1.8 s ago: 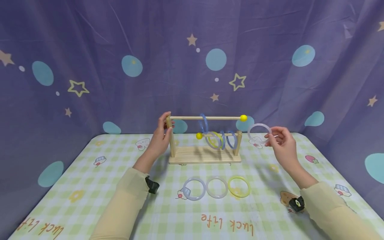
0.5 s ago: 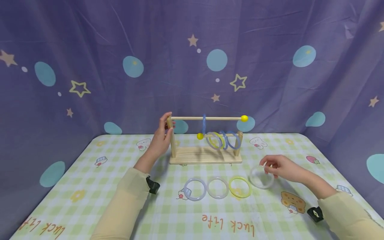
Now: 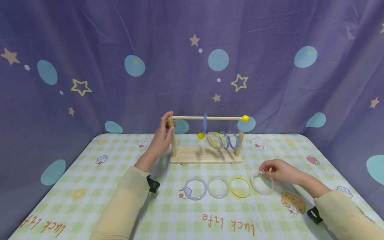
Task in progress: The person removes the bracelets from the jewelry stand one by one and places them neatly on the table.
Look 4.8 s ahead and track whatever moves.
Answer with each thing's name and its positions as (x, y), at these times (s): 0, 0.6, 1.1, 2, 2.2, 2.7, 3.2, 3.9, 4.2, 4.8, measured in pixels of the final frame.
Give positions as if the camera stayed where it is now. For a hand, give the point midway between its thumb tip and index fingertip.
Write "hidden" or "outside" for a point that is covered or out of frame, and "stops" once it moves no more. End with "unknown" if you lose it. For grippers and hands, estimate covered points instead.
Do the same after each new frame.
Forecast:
blue bracelet: (205, 125) (205, 125) (205, 125) (205, 125) (205, 124) (206, 126) (216, 126) (233, 126) (236, 126) (240, 125)
right hand: (256, 173) (255, 177) (239, 162) (204, 134) (201, 133) (201, 133) (212, 132) (230, 130) (235, 129) (240, 129)

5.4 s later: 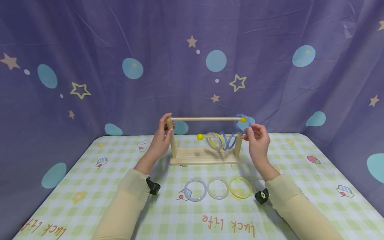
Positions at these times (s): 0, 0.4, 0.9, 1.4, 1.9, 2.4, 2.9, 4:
blue bracelet: (244, 125) (249, 123) (258, 127) (252, 142) (230, 165) (210, 196) (201, 212) (203, 222)
right hand: (245, 127) (251, 126) (260, 129) (256, 140) (232, 159) (207, 186) (195, 201) (194, 210)

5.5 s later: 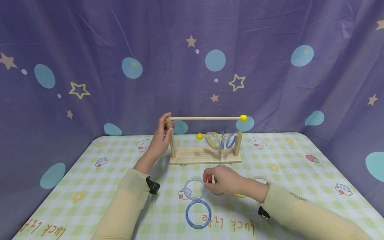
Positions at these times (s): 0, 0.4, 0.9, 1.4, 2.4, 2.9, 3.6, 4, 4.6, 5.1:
pale lavender bracelet: (212, 140) (212, 140) (212, 140) (211, 141) (203, 140) (199, 147) (205, 155) (216, 166) (227, 194) (229, 206)
right hand: (201, 185) (210, 157) (215, 146) (212, 144) (202, 144) (200, 148) (208, 153) (218, 163) (225, 185) (224, 195)

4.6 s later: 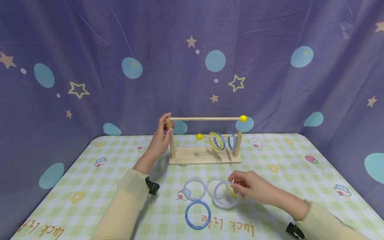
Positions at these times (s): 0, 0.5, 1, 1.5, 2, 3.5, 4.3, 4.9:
pale lavender bracelet: (226, 195) (228, 207) (229, 215) (226, 213) stops
yellow bracelet: (216, 141) (216, 141) (216, 141) (216, 141) (216, 141) (215, 140) (208, 142) (201, 141)
right hand: (225, 186) (224, 196) (225, 204) (224, 203) (221, 202) (212, 145) (208, 145) (201, 145)

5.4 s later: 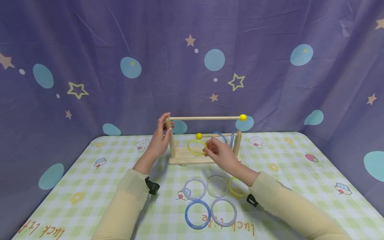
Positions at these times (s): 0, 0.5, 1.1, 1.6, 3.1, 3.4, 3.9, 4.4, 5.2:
yellow bracelet: (197, 147) (204, 154) (221, 157) (235, 171) (252, 208) (252, 210) (251, 211) (249, 210) (248, 210)
right hand: (200, 149) (208, 153) (223, 156) (237, 167) (247, 198) (246, 202) (246, 201) (245, 198) (224, 159)

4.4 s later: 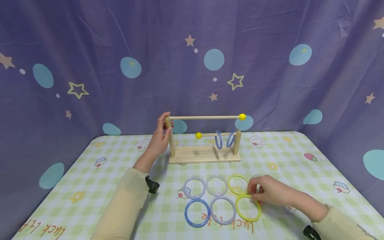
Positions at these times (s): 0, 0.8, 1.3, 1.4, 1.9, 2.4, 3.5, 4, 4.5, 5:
blue bracelet: (218, 139) (218, 139) (218, 139) (218, 140) (215, 141) (210, 141) (196, 141) (209, 153) (232, 161) (258, 170)
right hand: (245, 196) (224, 158) (215, 150) (213, 149) (209, 147) (208, 144) (198, 142) (212, 150) (234, 156) (257, 165)

